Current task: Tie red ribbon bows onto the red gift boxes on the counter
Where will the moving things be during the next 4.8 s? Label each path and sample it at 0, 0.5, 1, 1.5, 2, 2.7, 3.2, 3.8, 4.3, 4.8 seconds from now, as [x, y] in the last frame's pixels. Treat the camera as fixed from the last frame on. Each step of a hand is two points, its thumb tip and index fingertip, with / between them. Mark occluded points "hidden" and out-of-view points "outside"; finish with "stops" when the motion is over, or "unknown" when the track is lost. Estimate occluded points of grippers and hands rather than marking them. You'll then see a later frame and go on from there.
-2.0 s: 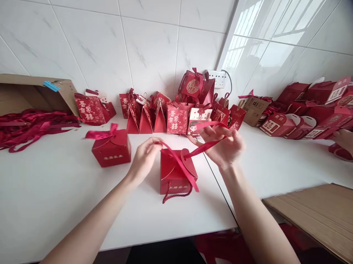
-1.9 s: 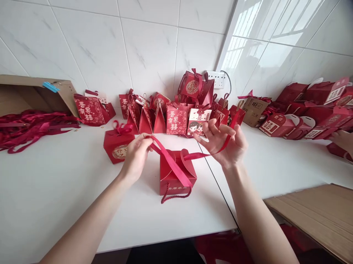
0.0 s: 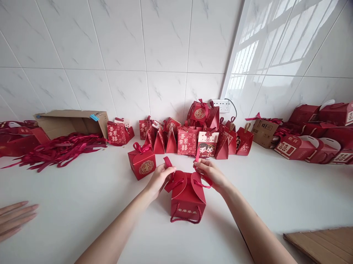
red satin ribbon: [193, 181] [193, 181] [191, 180] [192, 181] [192, 182] [192, 182] [196, 181] [186, 178] [184, 178] [196, 127]
small red gift box with bow and gold emblem: [142, 163] [142, 163] [144, 156] [137, 155] [154, 152] [152, 155] stops
left hand: [178, 167]/[172, 172] [178, 167]/[173, 172] [151, 154]/[143, 147] [144, 157]/[125, 149] [153, 166]/[139, 143] [172, 168]/[172, 174] [167, 177]/[155, 184] [141, 160]/[136, 168] [113, 143]/[123, 161] [188, 134]/[190, 133]
right hand: [192, 162]/[195, 167] [193, 163]/[195, 167] [193, 163]/[195, 167] [193, 164]/[195, 167] [192, 164]/[194, 167] [195, 160]/[198, 166] [213, 150]/[213, 155] [245, 144]/[243, 152] [249, 147]/[236, 155] [199, 129]/[199, 135]

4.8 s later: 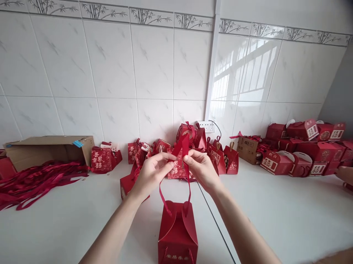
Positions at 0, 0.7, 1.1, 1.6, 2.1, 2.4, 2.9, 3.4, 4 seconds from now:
red gift box with cord handles: [178, 233] [178, 224] [177, 225] [177, 226] [178, 228] [182, 235] [180, 236] [179, 232] [179, 236]
red satin ribbon: [181, 154] [179, 161] [179, 165] [180, 174] [177, 173] [182, 176] [184, 209] [180, 211] [179, 218]
left hand: [174, 161]/[176, 160] [183, 167]/[182, 172] [175, 160]/[175, 167] [175, 163]/[177, 169] [175, 166]/[179, 170] [176, 168]/[177, 171] [131, 196]/[126, 205] [159, 213]/[158, 216] [165, 214]/[155, 230]
right hand: [184, 157]/[185, 161] [175, 166]/[188, 172] [183, 158]/[184, 165] [180, 179]/[185, 171] [183, 174]/[177, 166] [191, 165]/[185, 167] [244, 203]/[246, 202] [206, 210]/[206, 216] [198, 217]/[202, 226]

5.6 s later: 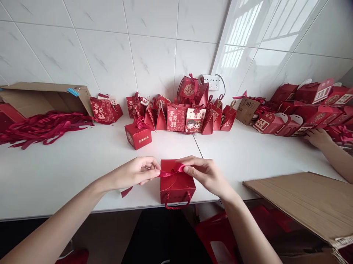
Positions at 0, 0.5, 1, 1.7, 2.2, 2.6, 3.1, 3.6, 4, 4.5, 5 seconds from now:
red satin ribbon: [173, 172] [176, 168] [175, 169] [172, 171] [172, 168] [171, 169] [170, 169] [175, 166] [175, 161] [174, 167] [172, 167]
left hand: [162, 172]/[159, 174] [175, 168]/[170, 171] [177, 163]/[173, 167] [172, 165]/[166, 163] [161, 172]/[159, 179] [162, 172]/[156, 174] [161, 165]/[156, 173] [177, 157]/[180, 168] [173, 159]/[176, 165] [171, 160]/[164, 169] [157, 161]/[158, 174]

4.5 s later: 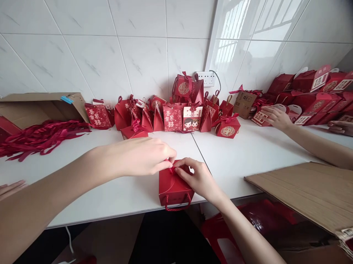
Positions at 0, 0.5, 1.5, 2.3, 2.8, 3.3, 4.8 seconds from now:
small red gift box with bow and gold emblem: [135, 133] [135, 133] [135, 133] [135, 133] [135, 133] [135, 133] [138, 146]
left hand: [168, 161]/[161, 171] [153, 163]/[155, 177] [178, 155]/[176, 158] [166, 171]/[171, 168] [160, 164]/[160, 159] [146, 174]/[154, 183] [138, 148]/[133, 126]

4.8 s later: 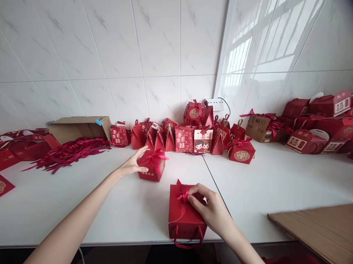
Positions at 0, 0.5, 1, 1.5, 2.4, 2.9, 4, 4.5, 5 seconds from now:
red satin ribbon: [183, 195] [184, 196] [185, 200] [185, 200] [185, 200] [185, 200] [187, 199] [185, 204] [183, 207]
small red gift box with bow and gold emblem: [152, 165] [155, 176] [159, 172] [160, 171] [161, 170] [160, 170] [164, 166] stops
left hand: [151, 167]/[149, 146] [140, 176]/[157, 160] [152, 153]/[146, 159] [157, 154]/[147, 163] [153, 159]/[149, 168] [157, 173]/[154, 178] [178, 203]/[172, 203] [172, 205]/[154, 211] [171, 207]/[155, 215]
right hand: [188, 194]/[186, 200] [188, 194]/[187, 202] [182, 158]/[188, 163] [167, 154]/[172, 161] [168, 167]/[176, 184] [163, 173]/[171, 186] [199, 195]/[198, 195] [200, 198]/[212, 214] [201, 206]/[205, 215]

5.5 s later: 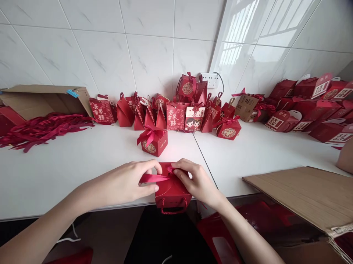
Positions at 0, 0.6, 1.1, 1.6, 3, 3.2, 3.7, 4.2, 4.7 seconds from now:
red satin ribbon: [167, 175] [166, 170] [167, 168] [171, 170] [174, 174] [173, 175] [173, 177] stops
left hand: [156, 184]/[154, 182] [164, 171]/[161, 178] [172, 166]/[178, 162] [168, 167]/[170, 171] [175, 169]/[175, 181] [171, 166]/[167, 182] [159, 171]/[153, 186] [163, 186]/[157, 194] [162, 181]/[155, 189]
right hand: [174, 170]/[166, 174] [173, 170]/[169, 171] [169, 175]/[174, 167] [174, 170]/[179, 169] [182, 178]/[179, 179] [180, 177]/[176, 179] [199, 176]/[187, 181] [179, 181]/[189, 194] [183, 180]/[190, 189]

